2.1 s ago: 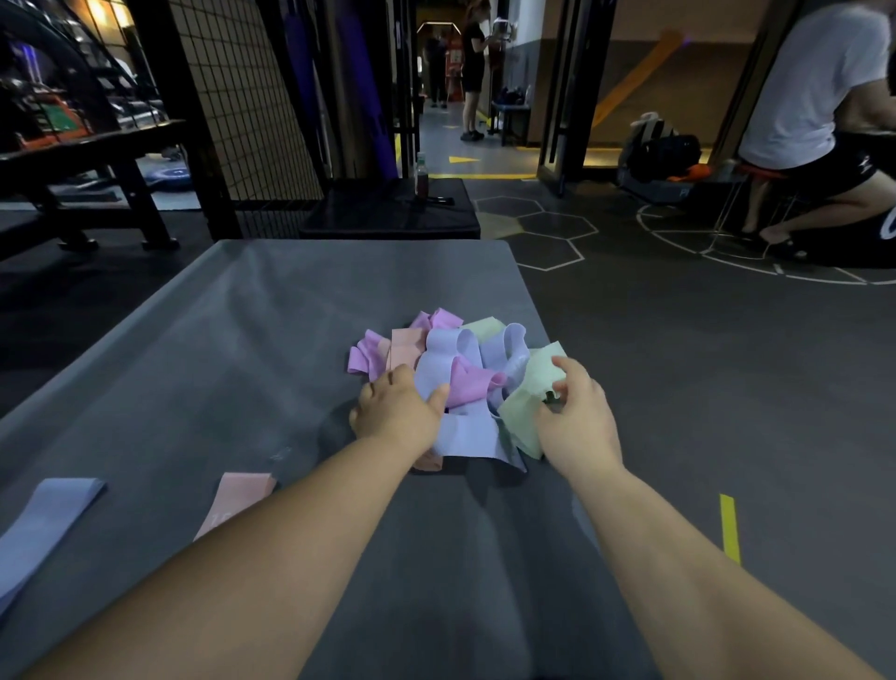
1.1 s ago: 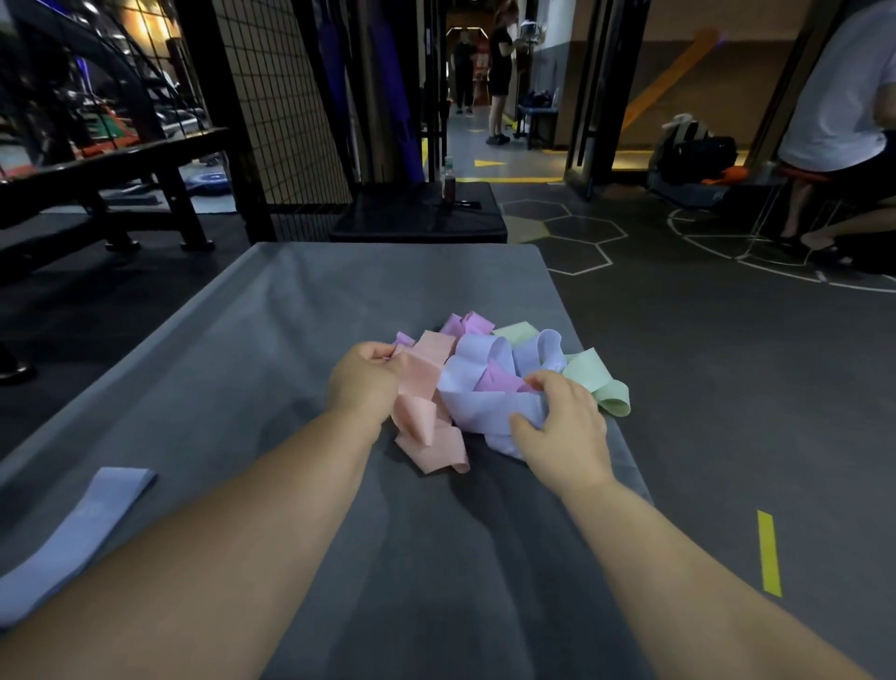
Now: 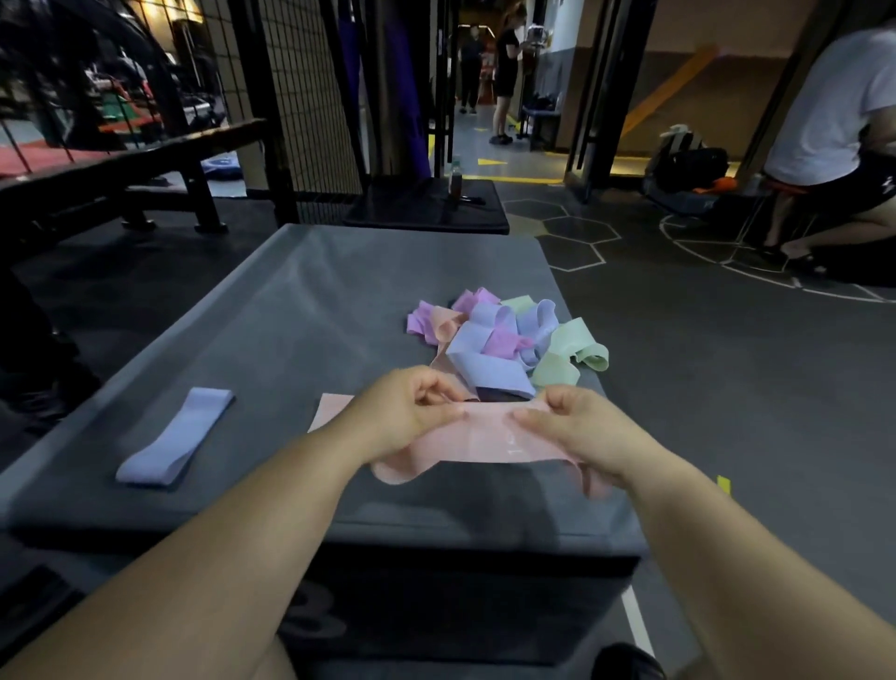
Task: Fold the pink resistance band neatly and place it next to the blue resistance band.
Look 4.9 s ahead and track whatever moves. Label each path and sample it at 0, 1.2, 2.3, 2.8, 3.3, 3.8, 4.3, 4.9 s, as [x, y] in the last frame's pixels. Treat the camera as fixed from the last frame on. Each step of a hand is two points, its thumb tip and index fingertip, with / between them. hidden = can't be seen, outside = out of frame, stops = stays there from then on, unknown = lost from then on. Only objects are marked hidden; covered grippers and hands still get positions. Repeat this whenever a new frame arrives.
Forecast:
pink resistance band: [484, 435] [490, 456] [485, 448] [450, 409] [459, 391] [474, 425] [486, 446] [490, 448]
left hand: [461, 411]/[463, 404] [422, 454]/[414, 438] [463, 408]/[452, 419] [374, 357]/[382, 361] [359, 366]/[371, 361] [374, 388]/[387, 390] [385, 412]/[383, 410] [388, 415]/[384, 415]
right hand: [509, 414]/[533, 429] [536, 439]/[533, 438] [466, 410]/[479, 416] [490, 431]/[537, 438] [532, 389]/[540, 394] [535, 418]/[551, 432] [557, 434]/[559, 440] [580, 447]/[578, 433]

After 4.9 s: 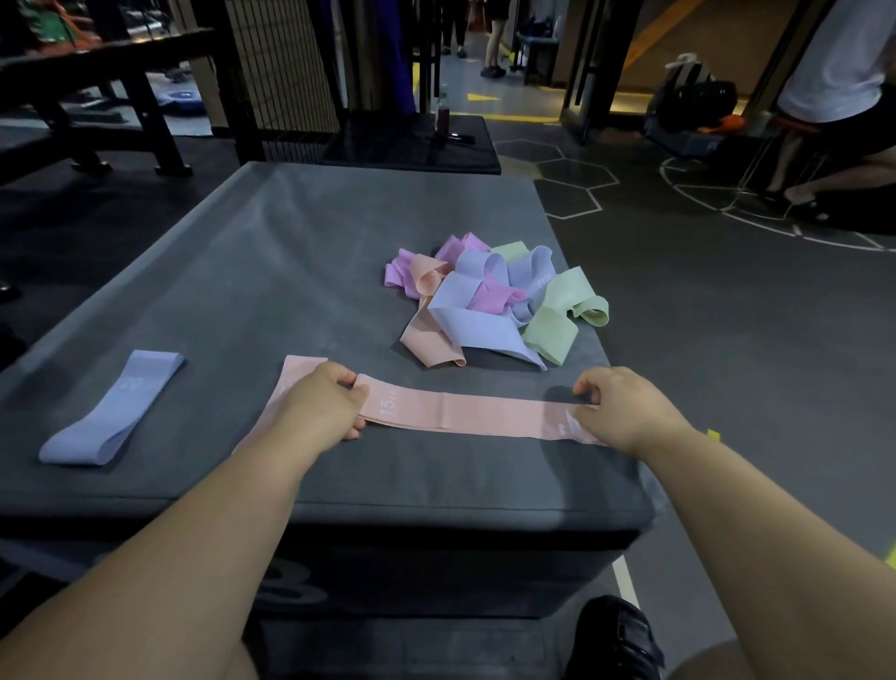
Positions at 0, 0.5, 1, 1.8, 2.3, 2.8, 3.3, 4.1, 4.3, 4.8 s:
left hand: [360, 379]/[357, 378] [369, 393]/[369, 392] [387, 404]/[391, 371] [372, 402]/[380, 374] [368, 412]/[370, 408] [374, 368]/[374, 376] [364, 411]/[380, 392] [447, 433]/[434, 381] [446, 430]/[428, 382] [370, 399]/[379, 373]
right hand: [576, 410]/[574, 394] [585, 408]/[607, 402] [563, 407]/[566, 382] [594, 425]/[580, 393] [605, 424]/[606, 425] [598, 402]/[582, 398] [596, 427]/[576, 427] [520, 445]/[522, 383] [550, 451]/[554, 386] [521, 424]/[524, 384]

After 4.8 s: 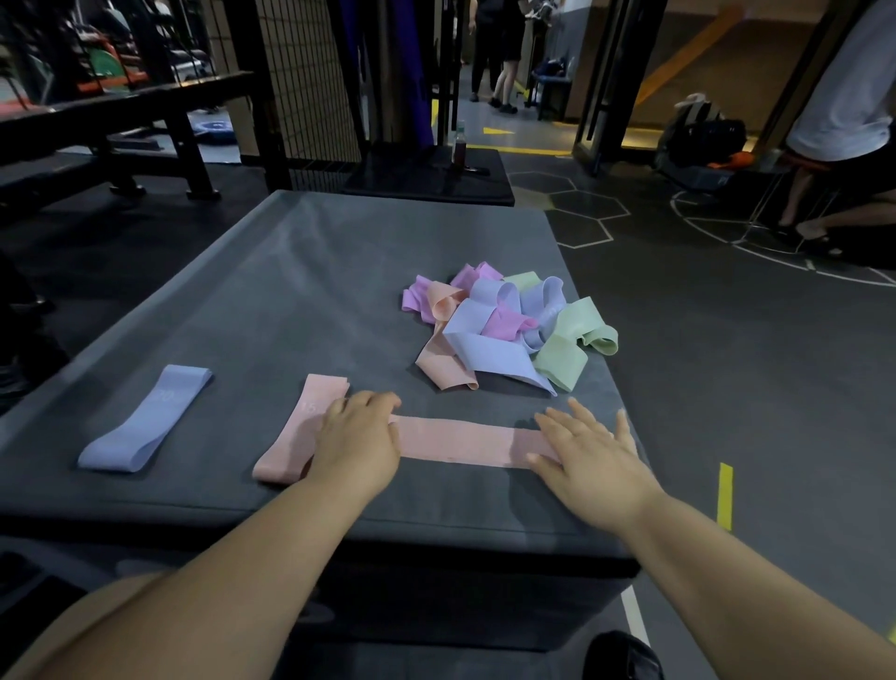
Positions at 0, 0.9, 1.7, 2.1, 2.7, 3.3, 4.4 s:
pink resistance band: [479, 443] [461, 442] [475, 437] [504, 436] [539, 435] [507, 438] [509, 451]
left hand: [386, 419]/[395, 394] [431, 424]/[405, 376] [454, 452]/[459, 388] [479, 458]/[475, 387] [499, 473]/[500, 396] [453, 459]/[468, 397] [458, 473]/[469, 426]
right hand: [531, 448]/[534, 409] [460, 417]/[449, 422] [482, 418]/[484, 432] [529, 419]/[526, 429] [572, 399]/[571, 414] [553, 418]/[557, 427] [564, 440]/[561, 428]

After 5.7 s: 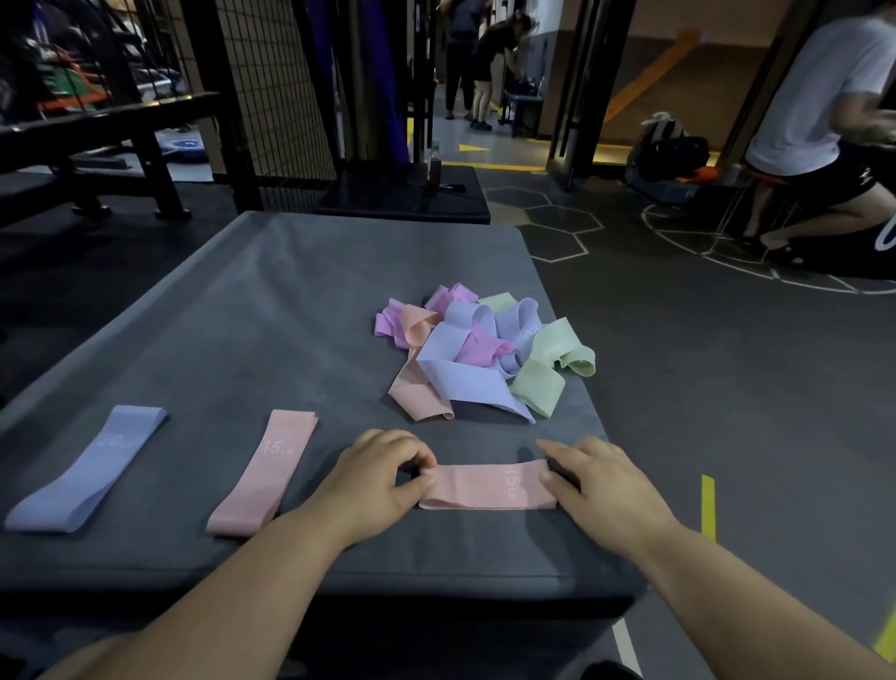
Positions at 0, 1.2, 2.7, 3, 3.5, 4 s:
left hand: [432, 478]/[433, 469] [473, 501]/[468, 445] [454, 487]/[450, 440] [455, 484]/[450, 443] [414, 470]/[436, 439] [404, 481]/[428, 465]
right hand: [543, 465]/[535, 433] [500, 524]/[492, 444] [505, 509]/[522, 438] [509, 485]/[530, 438] [538, 470]/[541, 452] [536, 471]/[555, 504]

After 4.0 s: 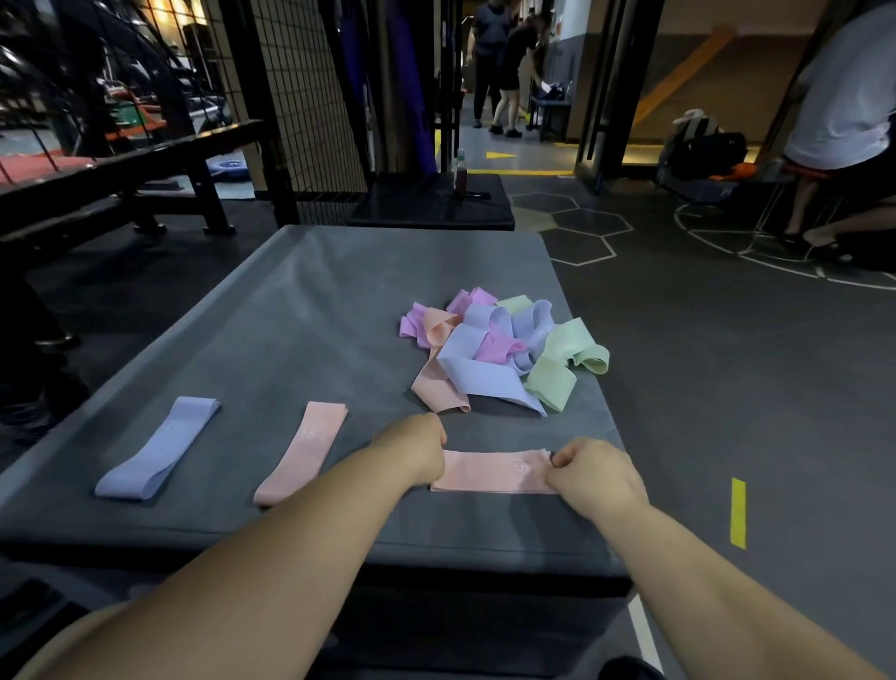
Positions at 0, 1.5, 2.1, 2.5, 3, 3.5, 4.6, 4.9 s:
pink resistance band: [493, 471] [297, 436] [303, 451] stops
left hand: [423, 465]/[445, 452] [249, 474]/[251, 474] [257, 489]/[249, 476] [258, 489]/[251, 483] [257, 488]/[256, 475] [257, 491]/[258, 475] [280, 460]/[281, 435] [276, 464]/[274, 440]
right hand: [544, 459]/[562, 489] [328, 378]/[325, 376] [321, 393]/[327, 392] [321, 400]/[326, 402] [325, 405]/[324, 402] [327, 401]/[329, 408] [327, 402]/[324, 391] [326, 403]/[323, 394]

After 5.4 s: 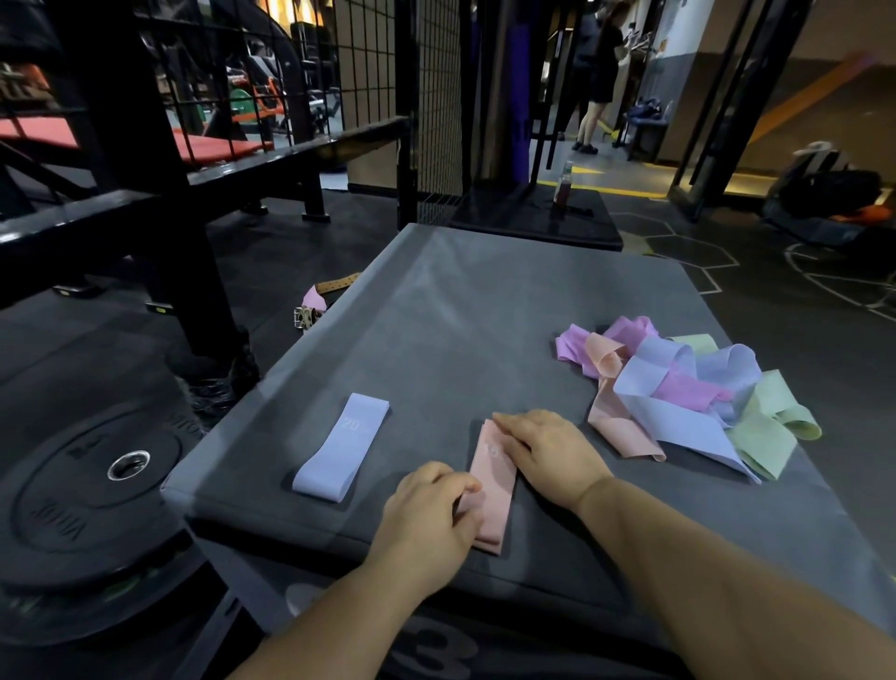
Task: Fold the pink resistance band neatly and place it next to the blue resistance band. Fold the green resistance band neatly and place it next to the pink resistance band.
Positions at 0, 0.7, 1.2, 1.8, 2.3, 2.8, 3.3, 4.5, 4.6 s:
left hand: [479, 497]/[482, 474] [498, 527]/[511, 478] [480, 501]/[503, 452] [490, 528]/[491, 482] [491, 531]/[493, 465] [493, 536]/[493, 470] [487, 505]/[492, 461] [701, 427]/[672, 394] [711, 428]/[685, 401]
right hand: [505, 435]/[494, 411] [516, 456]/[487, 416] [511, 458]/[486, 416] [491, 458]/[487, 414] [497, 455]/[487, 417] [498, 455]/[487, 417] [542, 448]/[532, 408] [753, 459]/[749, 434] [759, 453]/[751, 427]

